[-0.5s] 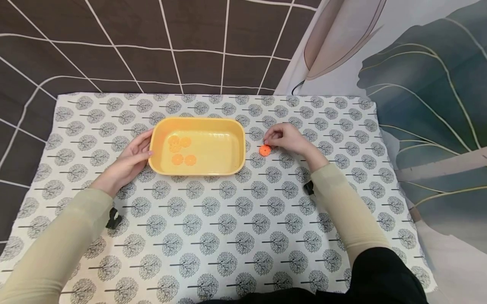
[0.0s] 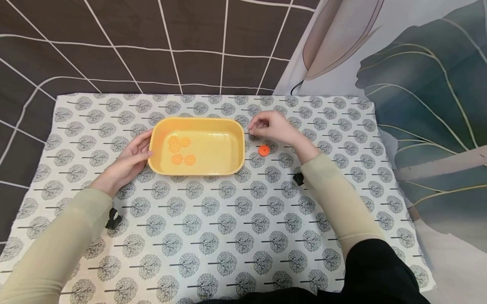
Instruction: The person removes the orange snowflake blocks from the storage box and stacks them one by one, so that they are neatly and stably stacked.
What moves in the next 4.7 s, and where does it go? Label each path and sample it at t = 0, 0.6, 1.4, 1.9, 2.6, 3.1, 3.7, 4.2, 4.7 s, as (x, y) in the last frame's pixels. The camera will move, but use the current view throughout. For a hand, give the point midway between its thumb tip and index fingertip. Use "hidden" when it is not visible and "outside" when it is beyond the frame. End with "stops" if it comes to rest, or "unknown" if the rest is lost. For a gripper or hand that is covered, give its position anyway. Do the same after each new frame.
orange snowflake block: (190, 160) (190, 160) (190, 160) (190, 160) (190, 159) (190, 160) (196, 151) (208, 141) (234, 138)
right hand: (253, 130) (224, 135) (193, 153) (191, 157) (192, 160) (193, 160) (197, 147) (212, 135) (239, 133)

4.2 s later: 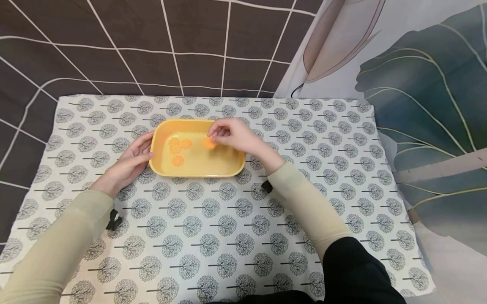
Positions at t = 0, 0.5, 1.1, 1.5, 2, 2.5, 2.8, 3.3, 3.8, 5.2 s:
orange snowflake block: (209, 143) (235, 139) (259, 143) (264, 149) stops
right hand: (213, 137) (240, 135) (265, 139) (271, 146) (270, 147) (271, 148) (271, 148) (271, 147) (259, 133) (184, 147)

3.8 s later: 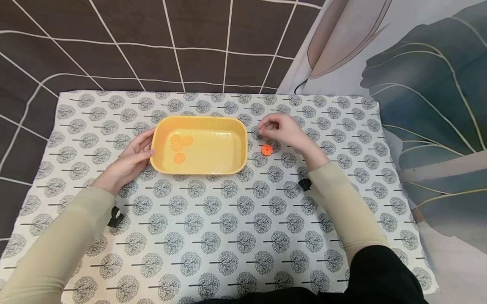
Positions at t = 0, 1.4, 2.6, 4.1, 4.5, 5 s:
orange snowflake block: (179, 157) (179, 157) (179, 157) (184, 158) (199, 150) (227, 142)
right hand: (262, 131) (185, 145) (179, 157) (185, 155) (201, 147) (231, 136)

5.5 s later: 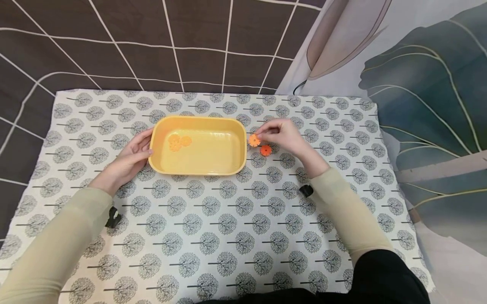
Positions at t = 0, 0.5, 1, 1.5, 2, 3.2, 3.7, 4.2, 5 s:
orange snowflake block: (254, 140) (266, 146) (265, 149) (266, 150) (266, 150) hidden (266, 150) stops
right hand: (260, 135) (272, 141) (272, 144) (272, 145) (273, 144) (212, 127) (191, 135) (185, 139) (183, 139)

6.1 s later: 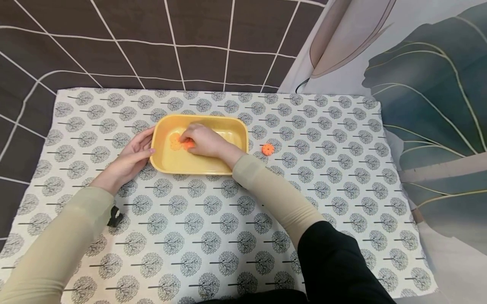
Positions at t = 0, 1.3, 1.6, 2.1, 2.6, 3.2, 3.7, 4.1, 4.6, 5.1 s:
orange snowflake block: (189, 144) (206, 141) (220, 137) (251, 137) (268, 146) stops
right hand: (185, 145) (206, 138) (222, 132) (256, 133) (273, 140) (274, 143) (274, 144) (274, 144) (268, 136) (236, 131)

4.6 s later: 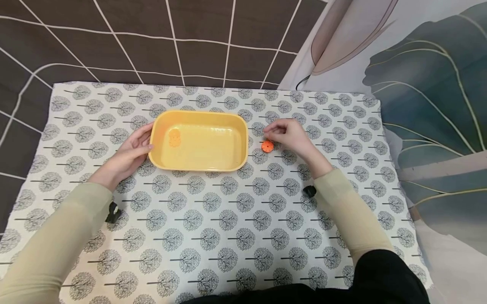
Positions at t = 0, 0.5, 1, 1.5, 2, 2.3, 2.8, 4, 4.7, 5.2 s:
orange snowflake block: (175, 141) (175, 141) (175, 141) (175, 141) (175, 141) (175, 141) (175, 140) (176, 143) (199, 134) (239, 129)
right hand: (268, 134) (236, 127) (202, 132) (181, 136) (176, 137) (174, 138) (171, 138) (175, 142) (202, 130) (243, 123)

